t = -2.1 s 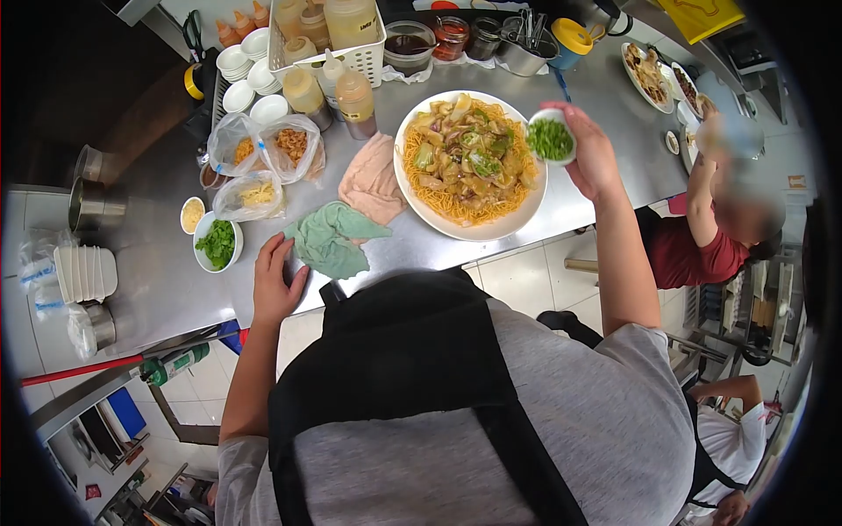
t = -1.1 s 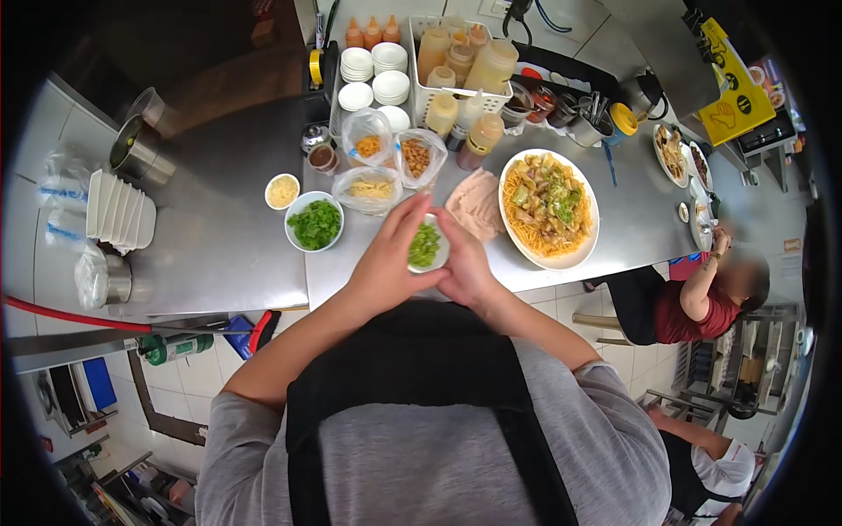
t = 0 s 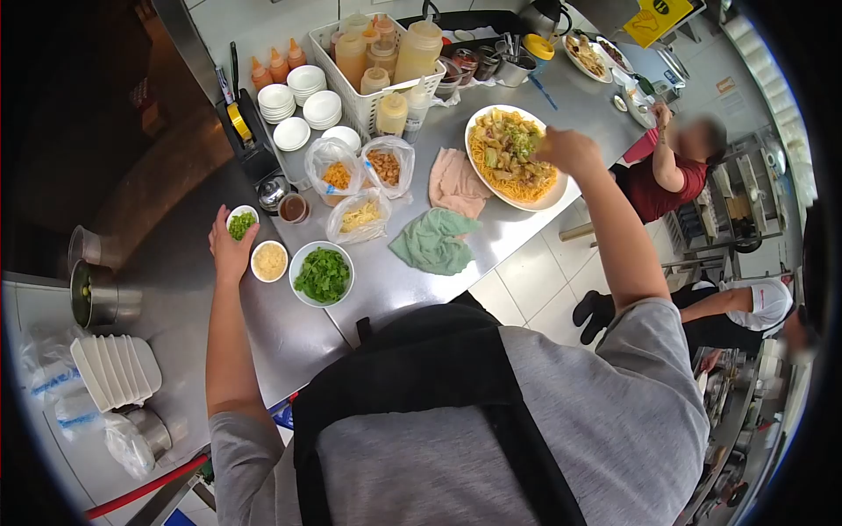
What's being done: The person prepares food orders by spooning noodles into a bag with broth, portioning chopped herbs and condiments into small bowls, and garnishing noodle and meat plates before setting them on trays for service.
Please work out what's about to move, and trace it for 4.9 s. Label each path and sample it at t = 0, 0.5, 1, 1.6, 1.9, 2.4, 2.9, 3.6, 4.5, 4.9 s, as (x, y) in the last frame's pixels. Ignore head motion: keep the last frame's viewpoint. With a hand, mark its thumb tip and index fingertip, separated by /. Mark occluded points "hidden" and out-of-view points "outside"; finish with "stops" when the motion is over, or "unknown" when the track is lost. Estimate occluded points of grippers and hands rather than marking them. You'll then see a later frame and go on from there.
white plate of noodles and meat: (514, 158) (514, 158) (514, 158) (514, 158) (520, 161) (533, 177) (303, 363) (226, 373) (209, 347) (220, 354)
squeeze bottle of brown sauce: (547, 149) (582, 196) (450, 101) (437, 104) stops
left hand: (253, 226)/(222, 206) (217, 266)/(198, 254) (243, 346)/(225, 337) (462, 197)/(470, 193) (462, 157)/(471, 152) (464, 188)/(485, 171) (241, 448)/(252, 398) (206, 418)/(205, 396) (209, 415)/(215, 392) (254, 383)/(276, 353)
right hand: (534, 160)/(551, 138) (557, 194)/(577, 188) (439, 91)/(465, 82) (554, 118)/(539, 118) (563, 129)/(533, 133) (583, 132)/(547, 138) (356, 258)/(327, 274) (229, 326)/(230, 302) (471, 298)/(457, 300) (474, 262)/(465, 256)

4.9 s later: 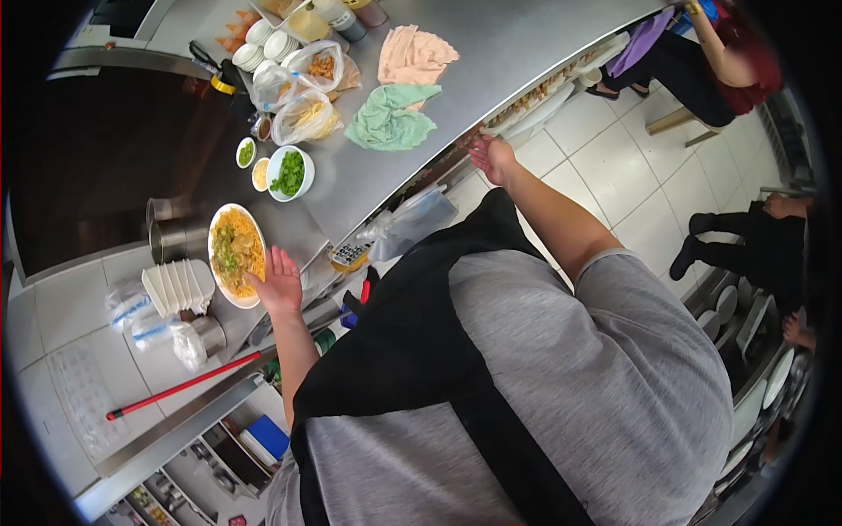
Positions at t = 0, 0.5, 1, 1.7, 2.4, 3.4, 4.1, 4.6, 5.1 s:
white plate of noodles and meat: (237, 255) (237, 255) (240, 248) (183, 158) stops
left hand: (245, 272)/(267, 247) (251, 333)/(255, 319) (245, 295)/(248, 284) (224, 241)/(233, 235) unknown
right hand: (484, 141)/(476, 135) (456, 173)/(446, 170) (347, 232)/(348, 240) (356, 135)/(356, 133) (361, 135)/(359, 109) (366, 128)/(359, 107) (379, 188)/(377, 160) unknown

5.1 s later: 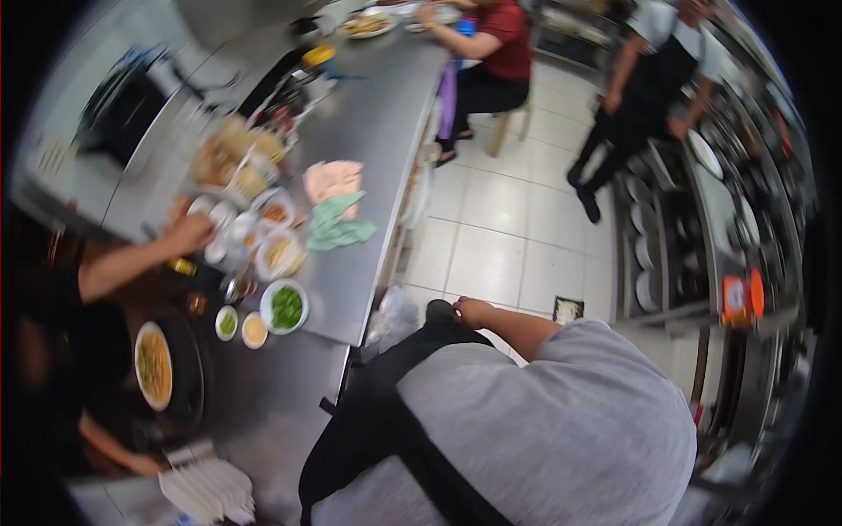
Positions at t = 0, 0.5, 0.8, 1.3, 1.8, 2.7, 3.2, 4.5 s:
squeeze bottle of brown sauce: (271, 152) (271, 152) (271, 152) (271, 152) (271, 152) (272, 156) (309, 268) (310, 269)
clear squeeze bottle of dark sauce: (262, 169) (262, 169) (262, 169) (262, 169) (276, 160) (322, 313) (321, 314) (316, 306)
left hand: (156, 517)/outside (286, 383)/(277, 371) (296, 343)/(287, 343) (307, 341)/(298, 346) (319, 309)/(316, 303) (348, 308)/(302, 319) (351, 303)/(305, 310) (283, 399)/(276, 403)
right hand: (457, 320)/(455, 312) (367, 259)/(360, 262) (332, 193)/(327, 195) (274, 164)/(275, 158) (284, 170)/(271, 152) (265, 161)/(265, 141) (326, 264)/(288, 260) (231, 151)/(233, 129)

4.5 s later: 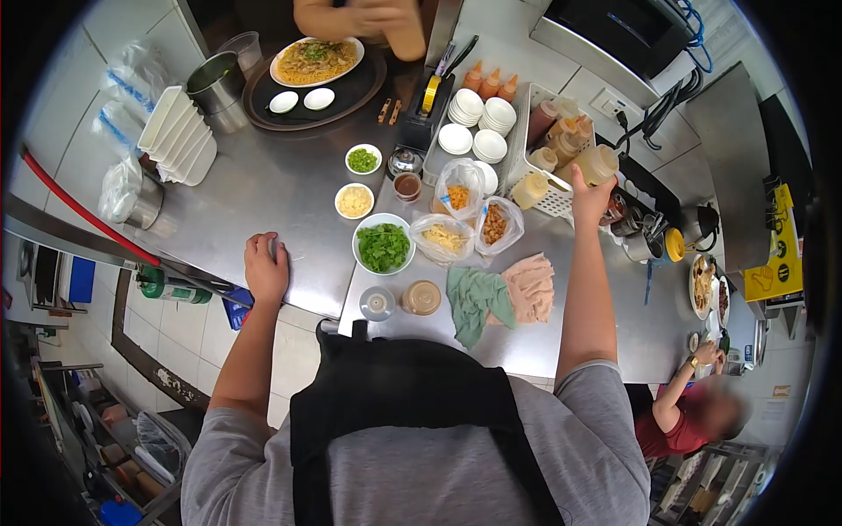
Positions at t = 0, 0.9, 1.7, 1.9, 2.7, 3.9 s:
left hand: (278, 244)/(274, 236) (280, 245)/(275, 235) (367, 176)/(359, 138) (357, 173)/(355, 136) (359, 151)/(359, 150) (319, 93)/(319, 91)
right hand: (574, 165)/(600, 164) (574, 168)/(599, 164) (487, 316)/(517, 308) (487, 315)/(515, 306) stops

